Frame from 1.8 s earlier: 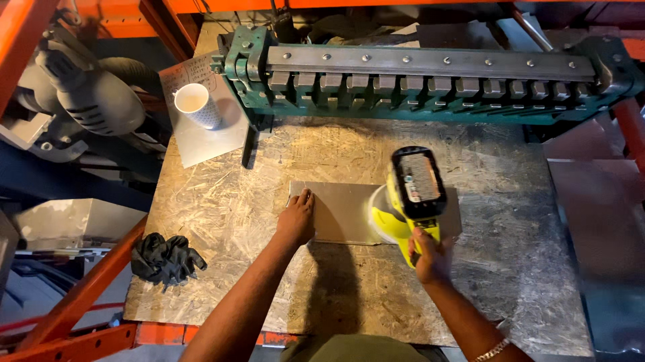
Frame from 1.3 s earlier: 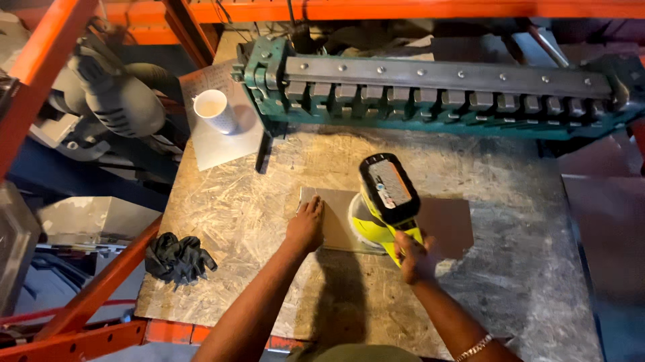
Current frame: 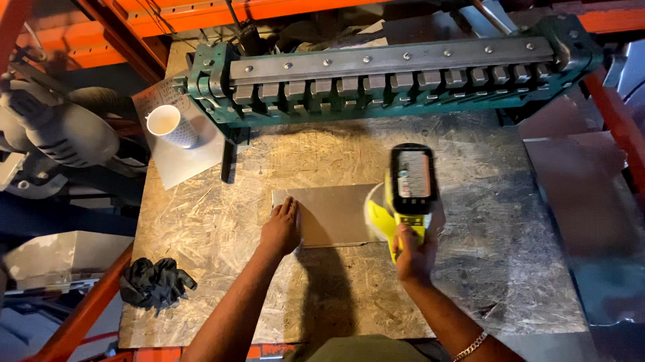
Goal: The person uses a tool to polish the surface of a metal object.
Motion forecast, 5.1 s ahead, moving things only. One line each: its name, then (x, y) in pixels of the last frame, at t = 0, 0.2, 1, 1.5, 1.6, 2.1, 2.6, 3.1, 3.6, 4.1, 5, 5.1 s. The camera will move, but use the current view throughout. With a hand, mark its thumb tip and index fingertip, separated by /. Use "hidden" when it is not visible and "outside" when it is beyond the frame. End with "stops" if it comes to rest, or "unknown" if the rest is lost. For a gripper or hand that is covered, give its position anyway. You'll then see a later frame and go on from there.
yellow-green cordless power scrubber: (406, 199) (386, 198) (422, 195) (361, 192) (349, 194) (346, 188) (375, 194) (349, 194) (302, 205) (273, 199) (307, 176) (295, 178)
left hand: (293, 232)/(294, 203) (295, 231)/(295, 202) (296, 236)/(293, 204) (298, 237)/(294, 204) (297, 238)/(293, 203) (352, 213)/(350, 209) (374, 226)/(376, 227) (344, 230)/(348, 233) (295, 242)/(300, 246) (272, 234)/(279, 244) (307, 209)/(312, 217) (296, 209)/(302, 219)
right hand: (400, 222)/(402, 237) (385, 225)/(388, 246) (421, 219)/(419, 232) (362, 220)/(367, 232) (348, 222)/(352, 236) (400, 211)/(405, 188) (404, 239)/(407, 199) (405, 239)/(411, 199) (406, 239)/(411, 200) (407, 240)/(414, 201) (402, 239)/(409, 200) (405, 240)/(409, 200)

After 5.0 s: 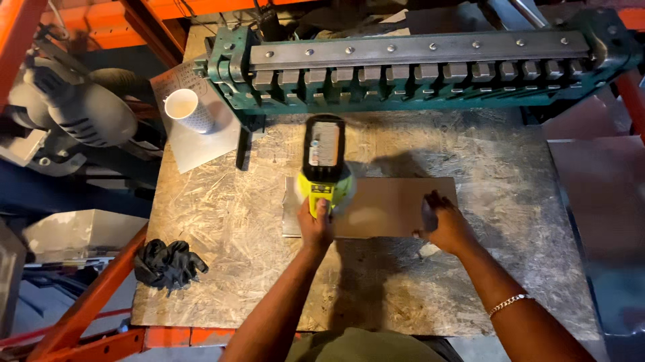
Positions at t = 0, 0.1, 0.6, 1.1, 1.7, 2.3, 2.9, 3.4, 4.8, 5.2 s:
yellow-green cordless power scrubber: (324, 166) (312, 168) (319, 193) (383, 184) (441, 178) (380, 187) (417, 199) (412, 186) (449, 207) (451, 191)
left hand: (323, 200)/(326, 208) (311, 199)/(317, 210) (319, 232)/(322, 238) (383, 218)/(382, 227) (326, 216)/(317, 198) (324, 230)/(312, 200) stops
right hand: (415, 235)/(425, 196) (419, 237)/(425, 196) (417, 233)/(425, 194) (421, 229)/(430, 195) (437, 206)/(438, 220) (382, 220)/(390, 230) (418, 233)/(419, 251) (424, 218)/(432, 217) (447, 241)/(455, 250) (450, 223)/(461, 229)

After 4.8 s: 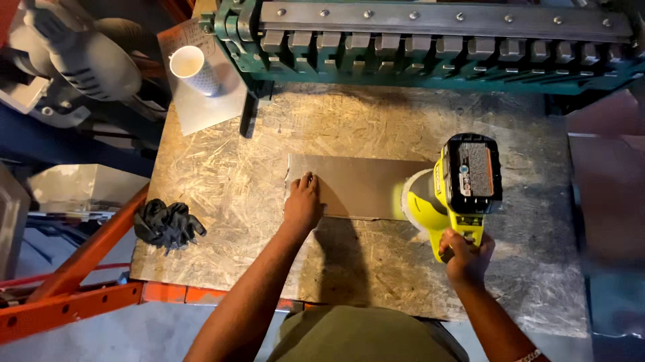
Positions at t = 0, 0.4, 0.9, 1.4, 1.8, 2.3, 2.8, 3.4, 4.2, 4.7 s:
yellow-green cordless power scrubber: (453, 193) (458, 178) (441, 155) (443, 165) (433, 188) (422, 160) (411, 178) (403, 169) (380, 178) (369, 155)
right hand: (447, 227)/(454, 238) (452, 210)/(464, 217) (432, 184)/(438, 194) (433, 194)/(445, 200) (424, 225)/(426, 244) (408, 191)/(415, 208) (407, 214)/(418, 220) (397, 204)/(407, 209) (376, 214)/(392, 215) (365, 189)/(372, 201)

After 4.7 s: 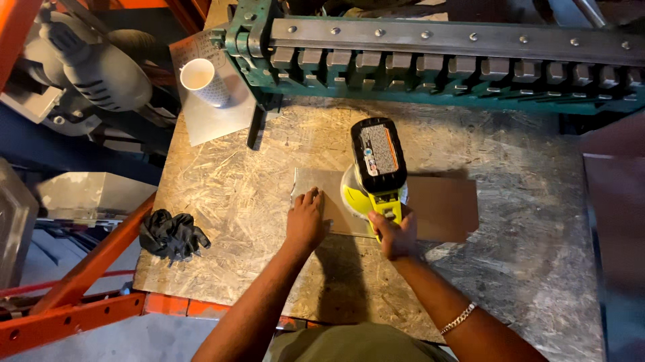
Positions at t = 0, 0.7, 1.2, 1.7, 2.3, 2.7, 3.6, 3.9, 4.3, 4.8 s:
yellow-green cordless power scrubber: (376, 175) (374, 169) (372, 174) (359, 195) (337, 195) (319, 197) (318, 193) (308, 190) (315, 168) (308, 191)
left hand: (330, 223)/(321, 193) (369, 207)/(372, 218) (356, 209)/(364, 211) (341, 229)/(350, 227) (322, 234)/(329, 241) (306, 236)/(317, 243) (302, 229)/(310, 237) (291, 228)/(299, 233) (300, 200)/(309, 210) (291, 227)/(301, 236)
right hand: (370, 209)/(377, 222) (426, 208)/(437, 181) (426, 222)/(437, 188) stops

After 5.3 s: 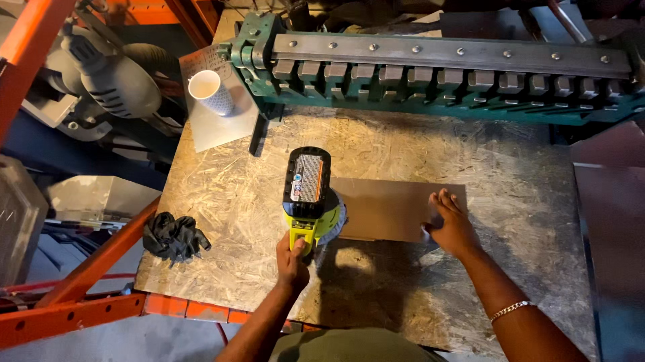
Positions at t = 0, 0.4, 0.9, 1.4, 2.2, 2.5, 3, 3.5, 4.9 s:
yellow-green cordless power scrubber: (311, 198) (311, 198) (334, 170) (365, 196) (314, 175) (334, 179) (383, 184) (420, 190) (432, 203)
left hand: (301, 241)/(307, 243) (303, 234)/(310, 245) (330, 204)/(335, 216) (354, 233)/(359, 234) (315, 209)/(322, 218) (341, 214)/(345, 222) (385, 221)/(385, 225) (374, 214)/(369, 200) (332, 226)/(326, 191)
right hand: (424, 228)/(432, 197) (425, 228)/(433, 197) (423, 227)/(431, 194) (424, 228)/(433, 194) (422, 226)/(430, 196) (424, 228)/(432, 195) (435, 213)/(434, 194) (424, 214)/(421, 222) (435, 233)/(433, 242)

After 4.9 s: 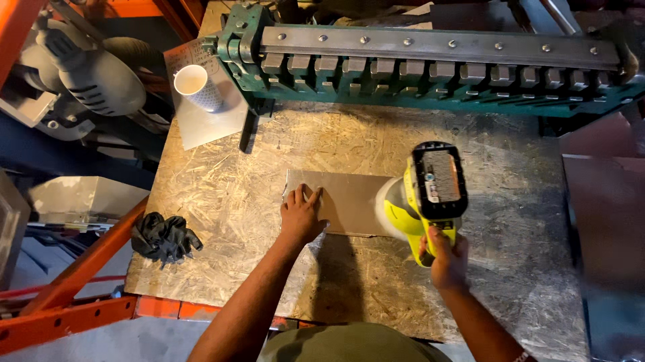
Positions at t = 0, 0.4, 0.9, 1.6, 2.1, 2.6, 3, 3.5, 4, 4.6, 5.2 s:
yellow-green cordless power scrubber: (426, 199) (395, 186) (388, 177) (435, 196) (421, 182) (381, 191) (390, 189) (375, 181) (375, 179) (402, 179) (370, 179)
left hand: (326, 225)/(320, 189) (327, 223)/(320, 189) (326, 224)/(319, 188) (327, 225)/(320, 190) (327, 225)/(321, 189) (327, 225)/(320, 189) (327, 226)/(319, 190) (329, 226)/(321, 191) (384, 225)/(380, 211) (400, 209)/(395, 228) (357, 211)/(357, 225)
right hand: (430, 229)/(428, 238) (401, 212)/(402, 218) (401, 203)/(409, 208) (449, 219)/(446, 234) (423, 196)/(424, 208) (389, 215)/(389, 228) (402, 213)/(405, 218) (374, 204)/(372, 223) (413, 225)/(421, 197) (432, 225)/(432, 197) (432, 225)/(433, 197)

